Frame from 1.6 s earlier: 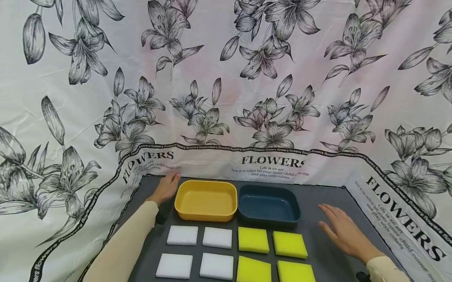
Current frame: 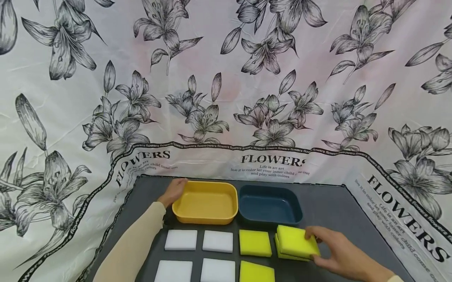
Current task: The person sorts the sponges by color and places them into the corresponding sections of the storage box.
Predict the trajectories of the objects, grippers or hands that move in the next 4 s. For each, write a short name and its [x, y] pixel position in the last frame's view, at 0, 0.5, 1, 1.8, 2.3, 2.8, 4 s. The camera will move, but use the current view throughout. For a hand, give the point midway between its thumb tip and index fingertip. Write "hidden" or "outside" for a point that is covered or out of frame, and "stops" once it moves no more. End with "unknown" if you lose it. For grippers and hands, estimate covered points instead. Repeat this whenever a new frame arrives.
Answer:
yellow sponge: [297, 241] [245, 192] [216, 191] [194, 200] stops
right hand: [307, 245] [256, 196] [227, 193] [204, 201] [203, 204] [215, 194] [286, 212]

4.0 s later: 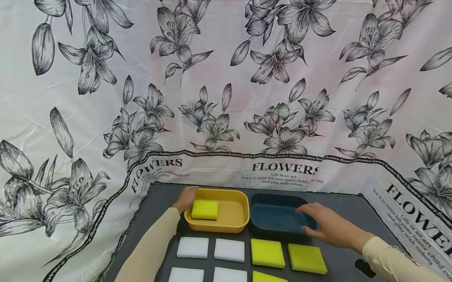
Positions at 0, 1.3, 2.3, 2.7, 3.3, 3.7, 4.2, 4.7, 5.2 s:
yellow sponge: [307, 259] [307, 259] [314, 260] [325, 252] [292, 217] [268, 205] [246, 200] [229, 200] [215, 202]
right hand: [299, 220] [319, 267] [324, 264] [336, 255] [304, 219] [278, 208] [256, 202] [239, 202] [225, 203]

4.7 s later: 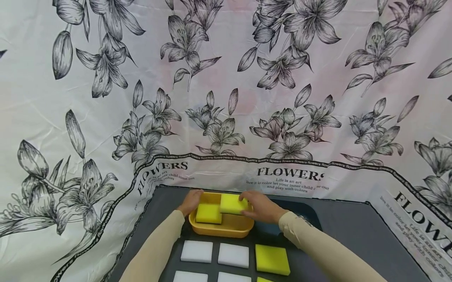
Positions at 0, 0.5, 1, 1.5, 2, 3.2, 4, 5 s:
yellow sponge: [234, 204] [220, 205] [215, 207] [210, 208] stops
right hand: [243, 206] [230, 207] [224, 209] [219, 209] [226, 208] [278, 220] [300, 253] outside

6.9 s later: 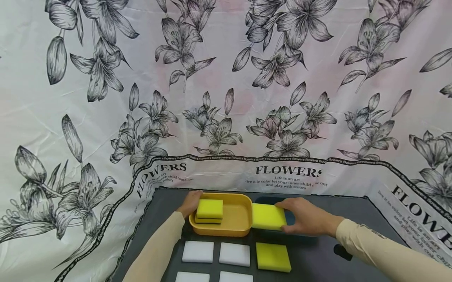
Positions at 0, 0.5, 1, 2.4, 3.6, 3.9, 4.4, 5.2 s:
yellow sponge: [268, 217] [256, 207] [244, 205] [233, 213] stops
right hand: [279, 216] [266, 206] [255, 205] [246, 214] [255, 213] [262, 219] [275, 231] [287, 251]

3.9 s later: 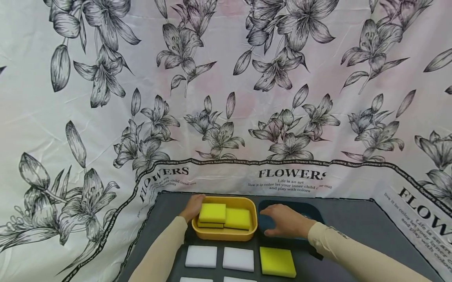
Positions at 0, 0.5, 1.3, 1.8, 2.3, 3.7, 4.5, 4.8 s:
yellow sponge: [278, 262] [278, 262] [278, 262] [278, 262] [277, 261] [278, 244] [258, 213] [248, 213]
right hand: [265, 223] [279, 235] [291, 256] [289, 259] [286, 262] [286, 243] [266, 213] [257, 211]

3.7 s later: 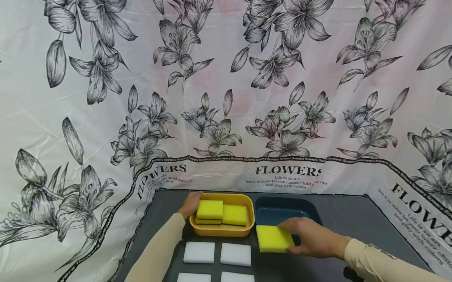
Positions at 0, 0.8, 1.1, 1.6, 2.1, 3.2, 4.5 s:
yellow sponge: [275, 239] [255, 210] [246, 209] [239, 208] stops
left hand: [207, 193] [207, 195] [207, 194] [207, 194] [207, 193] [204, 189] [224, 186]
right hand: [283, 238] [263, 209] [254, 207] [248, 207] [244, 210] [274, 188] [312, 193]

